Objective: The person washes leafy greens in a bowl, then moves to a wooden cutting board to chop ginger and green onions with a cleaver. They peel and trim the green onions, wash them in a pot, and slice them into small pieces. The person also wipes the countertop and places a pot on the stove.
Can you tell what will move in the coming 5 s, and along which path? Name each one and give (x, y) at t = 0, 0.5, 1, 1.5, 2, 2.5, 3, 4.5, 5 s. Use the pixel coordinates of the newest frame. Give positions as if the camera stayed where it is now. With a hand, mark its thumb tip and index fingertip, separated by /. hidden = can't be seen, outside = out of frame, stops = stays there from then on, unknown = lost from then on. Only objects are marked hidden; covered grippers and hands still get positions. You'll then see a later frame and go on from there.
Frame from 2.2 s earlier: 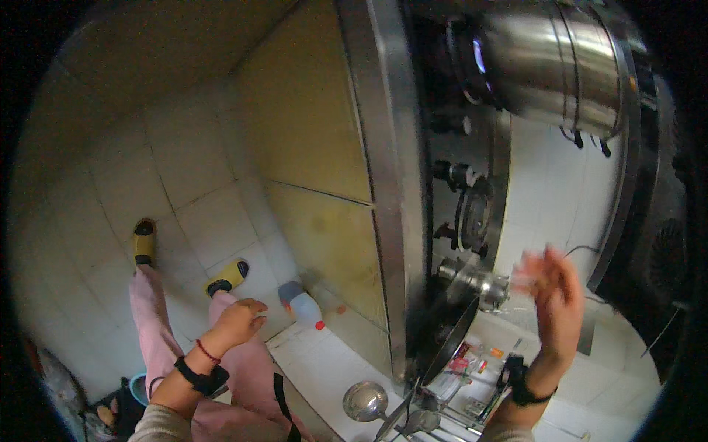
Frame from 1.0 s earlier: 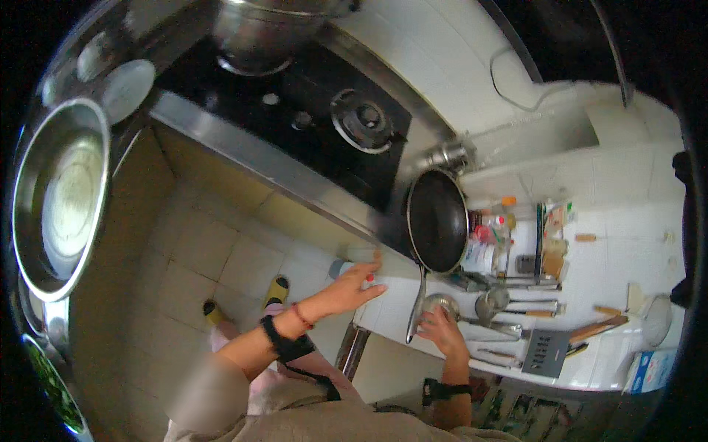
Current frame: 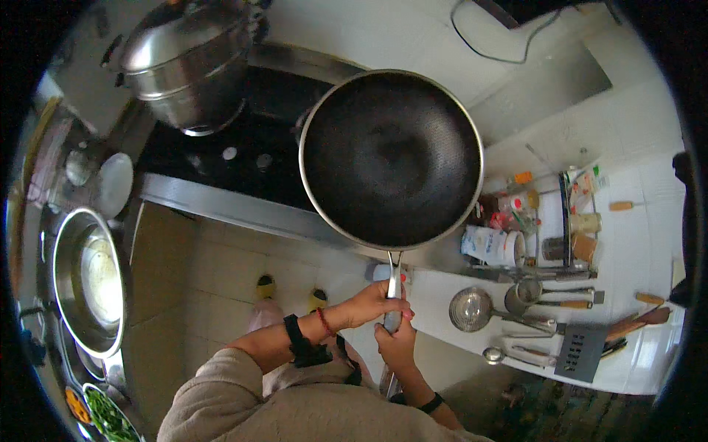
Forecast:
black wok with steel handle: (391, 160) (161, 121) hidden hidden (193, 93) (354, 117) (354, 116) (348, 110) (348, 110)
round stove knob: (263, 161) (263, 161) (263, 161) (263, 161) (263, 161) (263, 161) (263, 161) (300, 164) (295, 163)
left hand: (407, 306)/(403, 304) (275, 292)/(274, 306) (57, 362)/(76, 371) (51, 341)/(62, 353) (265, 287)/(253, 305) (376, 209)/(364, 222) (374, 200)/(364, 215) (210, 298)/(216, 296) (207, 301)/(211, 297)
right hand: (377, 326)/(387, 314) (286, 328)/(285, 303) (105, 354)/(92, 351) (98, 364)/(79, 348) (245, 329)/(254, 305) (338, 246)/(345, 235) (337, 238)/(344, 228) (299, 165)/(296, 150) (293, 165)/(289, 146)

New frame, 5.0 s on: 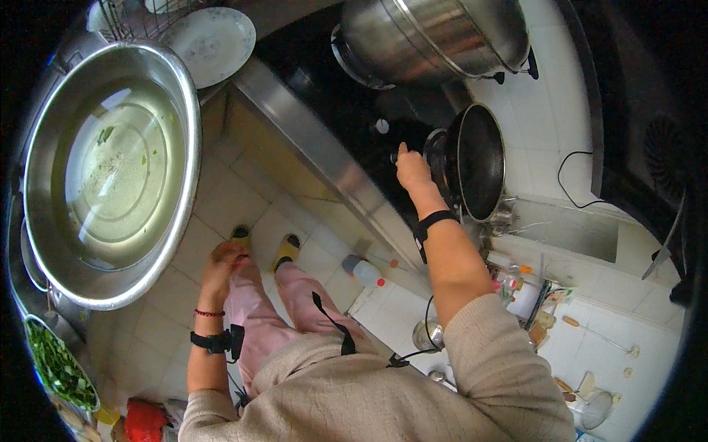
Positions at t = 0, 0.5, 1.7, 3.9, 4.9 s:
round stove knob: (396, 158) (397, 157) (418, 149) stops
left hand: (234, 250)/(238, 244) (236, 255)/(239, 251) (236, 244)/(241, 244) (336, 251)/(336, 242) (388, 223)/(390, 218)
right hand: (399, 162)/(404, 142) (398, 157)/(403, 147) (409, 168)/(413, 165) (562, 431)/(560, 427) (407, 214)/(413, 211)

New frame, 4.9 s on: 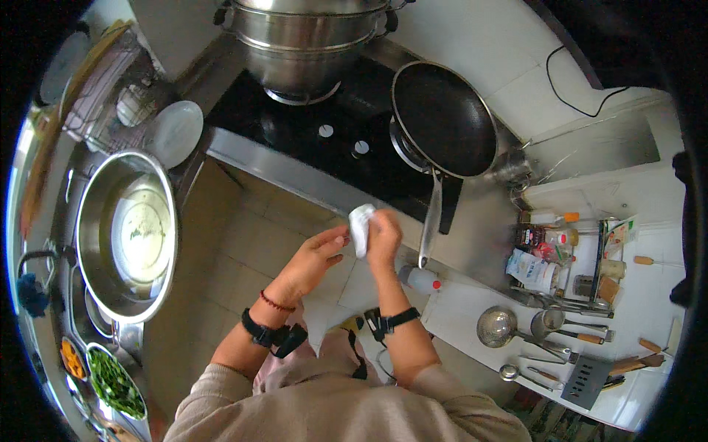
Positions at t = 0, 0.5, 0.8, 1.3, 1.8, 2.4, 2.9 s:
black wok with steel handle: (444, 118) (444, 118) (444, 118) (444, 118) (424, 121) (429, 118) (531, 232)
white paper tissue: (361, 228) (375, 151) (374, 165) (436, 254) (430, 284) (415, 271) (498, 398)
left hand: (335, 238)/(345, 231) (263, 255)/(268, 254) (270, 257)/(276, 255) (265, 263)/(271, 262) (275, 257)/(281, 256) (304, 251)/(309, 250) (478, 391)/(472, 394)
right hand: (370, 220)/(374, 214) (376, 157)/(378, 149) (379, 158)/(379, 156) (437, 243)/(427, 241) (456, 234)/(429, 243) (447, 264)/(433, 255) (496, 404)/(494, 405)

